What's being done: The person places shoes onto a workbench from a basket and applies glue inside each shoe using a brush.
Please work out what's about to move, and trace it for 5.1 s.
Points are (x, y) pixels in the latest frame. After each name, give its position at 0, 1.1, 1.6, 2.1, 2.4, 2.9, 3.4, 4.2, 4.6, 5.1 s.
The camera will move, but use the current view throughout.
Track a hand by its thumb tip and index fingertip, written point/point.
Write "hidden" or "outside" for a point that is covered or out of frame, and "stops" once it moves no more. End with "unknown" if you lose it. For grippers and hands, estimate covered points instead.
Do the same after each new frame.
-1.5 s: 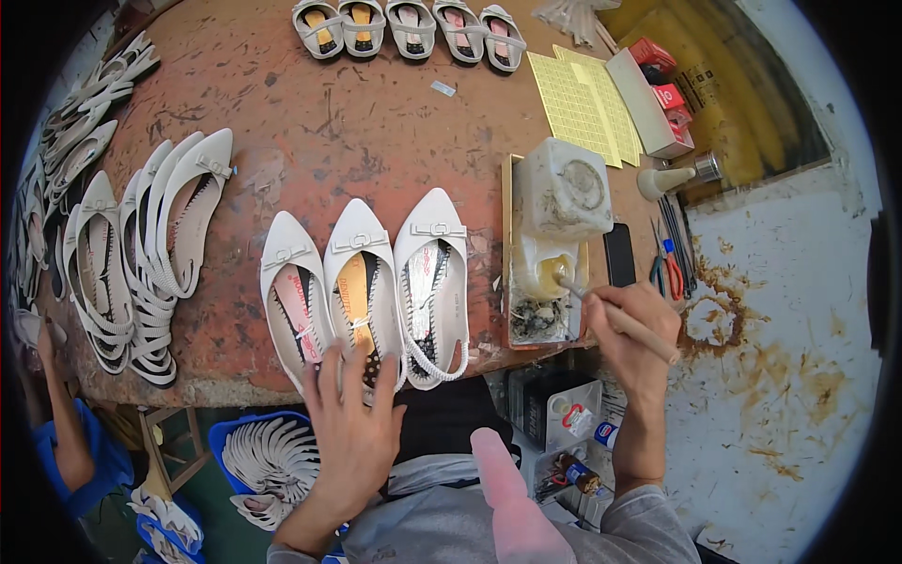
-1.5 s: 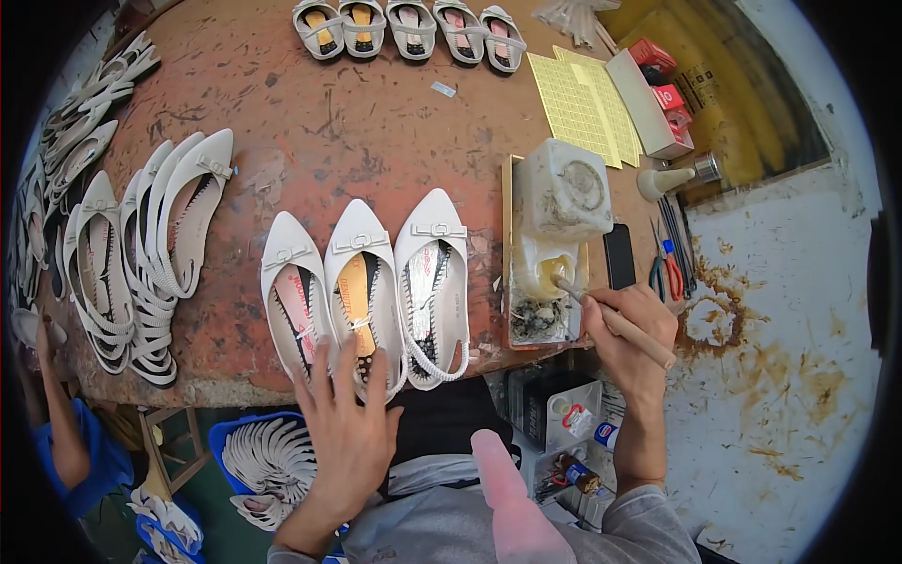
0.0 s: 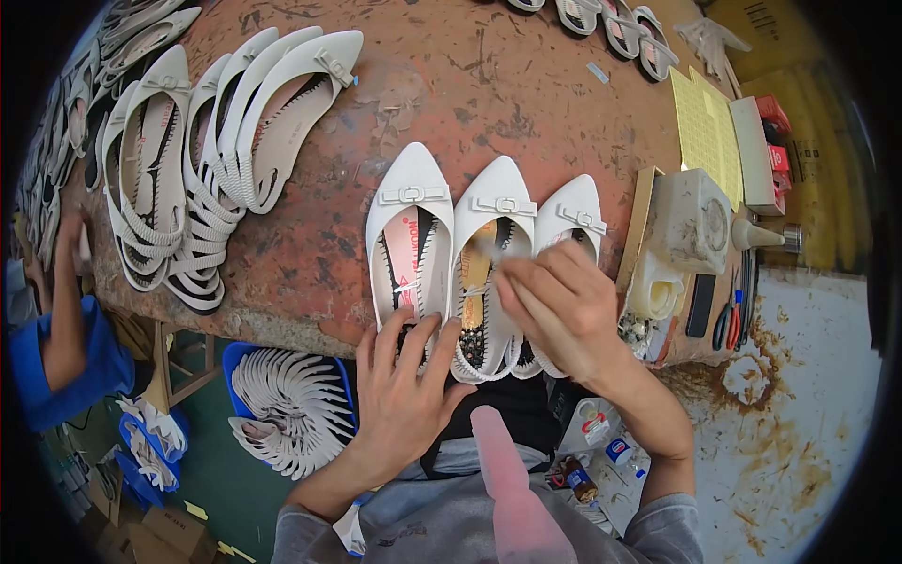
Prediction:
wooden-handled glue brush: (533, 306) (694, 339) (695, 363) (532, 326) (496, 363) (489, 303) (476, 345) (703, 312) (700, 308) (710, 323)
white slingback shoe with pink insole: (410, 247) (440, 252) (436, 269) (445, 269) (448, 268) (450, 267) (453, 260) (434, 221) outside (158, 3)
white slingback shoe with orange insole: (492, 261) (492, 261) (492, 261) (492, 261) (492, 261) (492, 261) (492, 261) (510, 225) outside outside
white slingback shoe with white insole: (567, 247) (567, 247) (567, 247) (567, 247) (567, 247) (567, 247) (567, 247) (573, 262) outside outside
white slingback shoe with pink insole: (293, 120) (293, 120) (293, 120) (293, 120) (293, 120) (293, 120) (293, 120) (293, 120) (293, 120) (358, 88)
white slingback shoe with pink insole: (249, 99) (249, 99) (249, 99) (249, 99) (249, 99) (249, 99) (249, 99) (249, 99) (249, 99) (339, 47)
left hand: (467, 390)/(452, 324) (448, 374)/(452, 356) (437, 391)/(418, 318) (442, 386)/(413, 327) (444, 392)/(419, 325) (455, 392)/(429, 329) (451, 384)/(425, 320) (527, 285)/(510, 278) outside (305, 101)/(303, 62)
right hand: (510, 289)/(511, 269) (684, 323)/(687, 319) (687, 339)/(692, 339) (505, 320)/(511, 310) (471, 372)/(468, 360) (470, 279)/(462, 259) (476, 322)/(473, 317) (708, 290)/(695, 284) (708, 291)/(695, 285) (718, 305)/(706, 296)

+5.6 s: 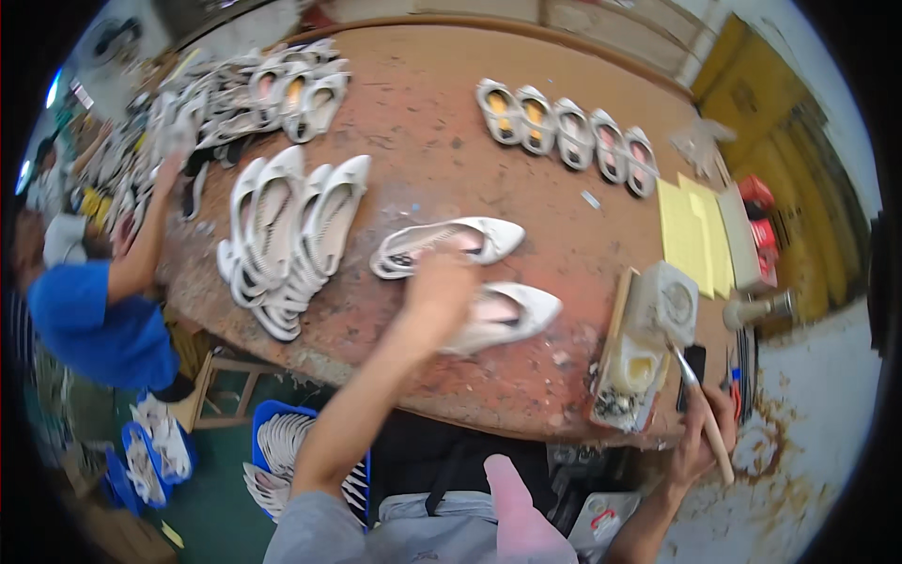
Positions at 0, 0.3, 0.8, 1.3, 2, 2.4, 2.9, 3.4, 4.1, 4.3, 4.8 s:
wooden-handled glue brush: (700, 409) (686, 397) (669, 410) (674, 414) (552, 406) (542, 378) (592, 401) (674, 407) (581, 384) (509, 365) (514, 359)
white slingback shoe with pink insole: (496, 316) (486, 333) (525, 347) (525, 346) (523, 341) (522, 339) (521, 330) stops
white slingback shoe with pink insole: (448, 244) (447, 294) (468, 330) (468, 328) (465, 329) (465, 330) (464, 332) (462, 341) (468, 343) stops
left hand: (456, 281)/(462, 262) (443, 324)/(451, 305) (497, 444)/(496, 395) (489, 441)/(496, 385) (492, 439)/(488, 386) (495, 438)/(491, 386) (472, 435)/(479, 382) (455, 433)/(459, 409) (460, 435)/(448, 377) (465, 437)/(446, 377) (461, 433)/(444, 368)
right hand: (695, 398)/(701, 387) (667, 385)/(672, 383) (657, 393)/(660, 396) (650, 404)/(654, 397) (535, 403)/(532, 391) (534, 373)/(539, 353) (584, 391)/(588, 383) (661, 392)/(664, 390) (558, 383)/(564, 373) (484, 369)/(488, 361) (491, 370)/(489, 361)

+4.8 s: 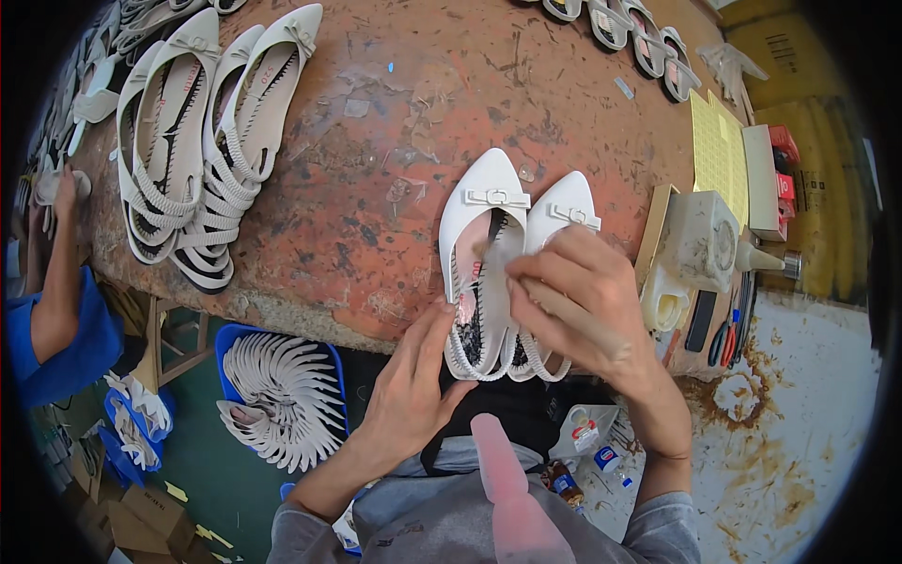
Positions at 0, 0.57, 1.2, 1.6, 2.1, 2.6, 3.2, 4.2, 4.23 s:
wooden-handled glue brush: (552, 302) (512, 309) (699, 328) (707, 336) (697, 339) (714, 363) (728, 374) stops
white slingback shoe with pink insole: (558, 240) (558, 240) (541, 255) hidden hidden hidden hidden hidden hidden
white slingback shoe with pink insole: (482, 262) (478, 259) (477, 225) hidden hidden hidden hidden hidden hidden
white slingback shoe with white insole: (272, 96) (272, 96) (272, 96) (272, 96) (240, 73) (614, 246) (614, 246) (568, 286) (567, 288)
white slingback shoe with pink insole: hidden hidden (146, 131) (157, 103) (182, 56) (447, 151) (439, 163) (489, 227) (484, 231)
white slingback shoe marked 520: (175, 116) (175, 116) (175, 116) (175, 116) (212, 115) (408, 164) (376, 135) (428, 227) (426, 231)
left hand: (467, 381)/(449, 306) (466, 381)/(446, 305) (512, 259)/(495, 252) unknown
right hand: (518, 315)/(518, 303) (501, 293)/(503, 270) (700, 306)/(694, 299) (710, 313)/(704, 306) (696, 317)/(695, 309) (720, 344)/(716, 334) (736, 355)/(735, 342) (716, 352)/(718, 351) (711, 349)/(713, 348)

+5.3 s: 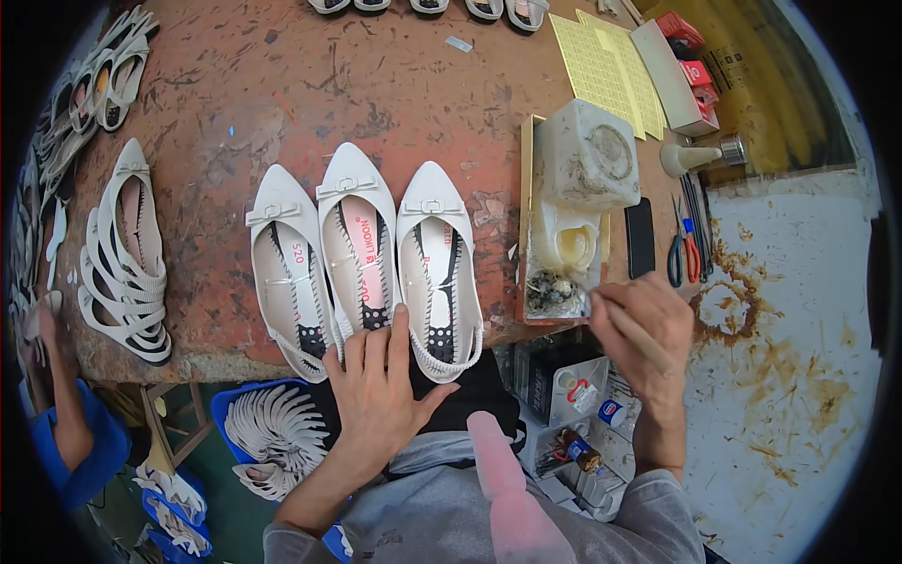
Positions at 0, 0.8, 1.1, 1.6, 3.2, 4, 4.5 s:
wooden-handled glue brush: (620, 320) (509, 321) (504, 306) (489, 348) (530, 308) (405, 271) (406, 297)
white slingback shoe with pink insole: (358, 247) (365, 242) (362, 245) (366, 244) (384, 253) stops
left hand: (449, 392)/(397, 311) (451, 387)/(412, 311) (449, 389)/(410, 311) (449, 386)/(411, 311) (394, 376)/(329, 307) (399, 377)/(338, 306) (387, 380)/(338, 309)
right hand: (611, 292)/(618, 296) (482, 314)/(486, 307) (476, 317)/(477, 307) (477, 339)/(468, 308) (499, 309)/(506, 286) (382, 257)/(371, 234) (390, 281)/(386, 266)

